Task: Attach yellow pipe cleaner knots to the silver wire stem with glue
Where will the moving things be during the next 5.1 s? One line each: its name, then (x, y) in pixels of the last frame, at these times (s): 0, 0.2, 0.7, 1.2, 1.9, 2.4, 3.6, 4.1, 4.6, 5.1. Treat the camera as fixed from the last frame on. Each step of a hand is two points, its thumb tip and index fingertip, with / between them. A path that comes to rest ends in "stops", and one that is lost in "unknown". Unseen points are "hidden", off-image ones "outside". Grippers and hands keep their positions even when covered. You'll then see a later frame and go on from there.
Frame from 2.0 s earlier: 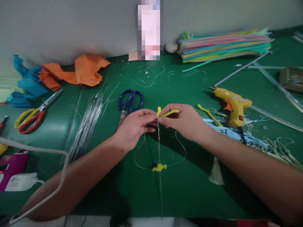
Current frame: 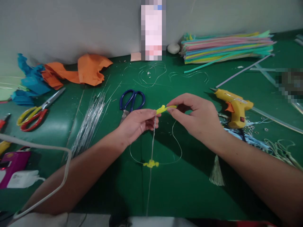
silver wire stem with looped frame: (153, 143) (153, 145) (157, 148) (157, 142) (162, 141) (167, 142) (164, 146) (166, 146) (166, 145) (165, 147)
short yellow pipe cleaner: (163, 109) (165, 111) (168, 117) (160, 109) (164, 108) (167, 106) (165, 112) (161, 114) (160, 115) (158, 119)
left hand: (158, 111)/(159, 117) (161, 113)/(161, 118) (166, 120)/(164, 123) (159, 113)/(158, 115) (158, 113)/(161, 113) (155, 111)/(164, 112) (161, 117)/(165, 110) (154, 116)/(160, 118) (157, 124)/(161, 121) (157, 122)/(156, 121)
right hand: (169, 110)/(167, 109) (171, 109)/(166, 110) (164, 112)/(168, 115) (164, 106)/(165, 98) (158, 113)/(159, 120) (160, 112)/(161, 117) (155, 122)/(161, 122) (156, 121)/(161, 121) (157, 118)/(162, 120) (155, 121)/(159, 123)

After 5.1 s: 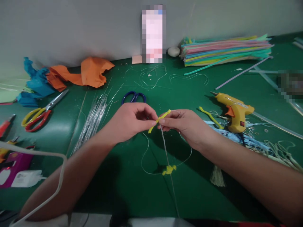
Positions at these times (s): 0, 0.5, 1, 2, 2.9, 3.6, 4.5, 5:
short yellow pipe cleaner: (159, 120) (160, 118) (161, 118) (164, 115) (164, 117) (162, 116) (162, 112) (162, 113)
left hand: (158, 123)/(157, 121) (152, 120)/(153, 121) (150, 122)/(151, 123) (153, 119)/(165, 106) (154, 120)/(162, 123) (155, 118)/(161, 115) (159, 117)/(156, 109) (160, 117)/(155, 110)
right hand: (156, 122)/(160, 123) (156, 122)/(162, 125) (154, 124)/(162, 126) (156, 121)/(161, 126) (156, 124)/(160, 126) (158, 125)/(158, 125) (157, 119)/(169, 118) (164, 117)/(171, 96)

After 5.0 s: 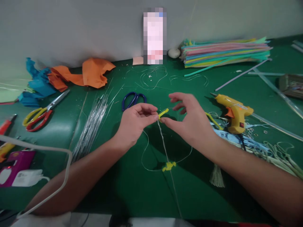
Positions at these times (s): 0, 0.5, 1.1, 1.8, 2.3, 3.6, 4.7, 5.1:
silver wire stem with looped frame: (164, 144) (165, 141) (165, 137) (165, 136) (166, 138) (164, 133) stops
short yellow pipe cleaner: (162, 113) (160, 110) (157, 106) (157, 106) (160, 107) (157, 104) (159, 103) (160, 102)
left hand: (160, 117)/(156, 111) (157, 114)/(152, 106) (155, 111)/(149, 104) (155, 110)/(149, 105) (158, 112)/(151, 109) (154, 106)/(152, 110) (152, 111)/(157, 110) (153, 110)/(159, 109)
right hand: (164, 117)/(171, 97) (164, 128)/(157, 122) (160, 131)/(156, 116) (155, 131)/(154, 114) (159, 123)/(151, 115) (156, 129)/(148, 109) (156, 128)/(149, 110) (158, 125)/(150, 108)

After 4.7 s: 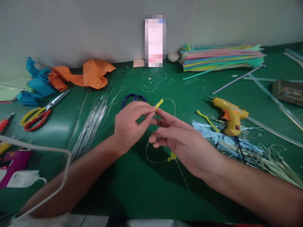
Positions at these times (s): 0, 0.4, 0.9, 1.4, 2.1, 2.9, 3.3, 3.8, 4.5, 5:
silver wire stem with looped frame: (164, 134) (165, 135) (163, 134) (163, 135) (160, 135) (165, 138) (167, 140) (169, 142) (170, 145) (170, 147)
short yellow pipe cleaner: (159, 105) (160, 104) (156, 105) (156, 105) (155, 105) (158, 111) (159, 113) (162, 117) (158, 119) (159, 120)
left hand: (152, 113)/(156, 112) (153, 112)/(158, 111) (154, 110)/(152, 108) (155, 111)/(155, 114) (153, 110)/(153, 115) (159, 115)/(157, 118) (160, 117)/(158, 121) (163, 120)/(161, 122) (164, 124)/(164, 123) (160, 118)/(163, 123)
right hand: (156, 129)/(149, 112) (157, 126)/(150, 110) (155, 130)/(150, 108) (155, 131)/(149, 109) (178, 111)/(178, 100) (170, 103)/(163, 102) (166, 107)/(162, 103) (161, 118)/(161, 117) (158, 120)/(162, 116) (156, 123)/(162, 119)

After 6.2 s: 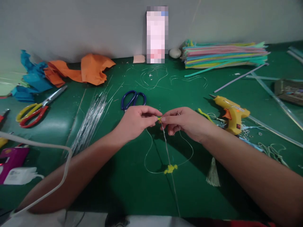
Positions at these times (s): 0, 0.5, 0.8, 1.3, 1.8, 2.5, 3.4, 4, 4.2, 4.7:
silver wire stem with looped frame: (166, 146) (166, 147) (165, 148) (164, 148) (163, 148) (162, 148) stops
left hand: (158, 119)/(162, 116) (159, 121)/(161, 119) (157, 122)/(149, 126) (158, 123)/(159, 120) (157, 121)/(157, 121) (159, 118)/(157, 119) (155, 122)/(155, 123) (151, 121)/(152, 125) (151, 120)/(152, 123) (159, 119)/(158, 125)

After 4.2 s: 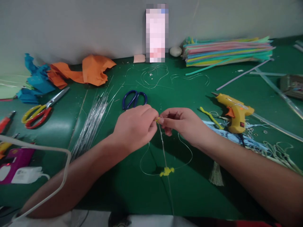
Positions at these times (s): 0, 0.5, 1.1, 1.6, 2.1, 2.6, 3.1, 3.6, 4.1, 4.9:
silver wire stem with looped frame: (163, 148) (162, 146) (162, 145) (163, 141) (164, 141) (167, 140) (169, 142) (169, 143) (168, 145) (168, 146)
short yellow pipe cleaner: (157, 119) (160, 117) (159, 117) (160, 115) (160, 115) (161, 113) (162, 113) (162, 115) (160, 117) (160, 118)
left hand: (152, 120)/(153, 122) (160, 118)/(159, 125) (159, 117)/(159, 121) (159, 114)/(161, 119) (161, 112)/(160, 118) (161, 110)/(159, 112) (163, 115)/(162, 112) (162, 116)/(161, 116) (161, 114)/(157, 116) (156, 121)/(153, 125)
right hand: (154, 122)/(160, 124) (156, 120)/(160, 121) (154, 119)/(163, 121) (157, 115)/(164, 119) (158, 116)/(162, 119) (160, 115)/(164, 116) (159, 115)/(164, 117) (159, 116)/(164, 117) (158, 117)/(162, 120) (157, 120)/(162, 121)

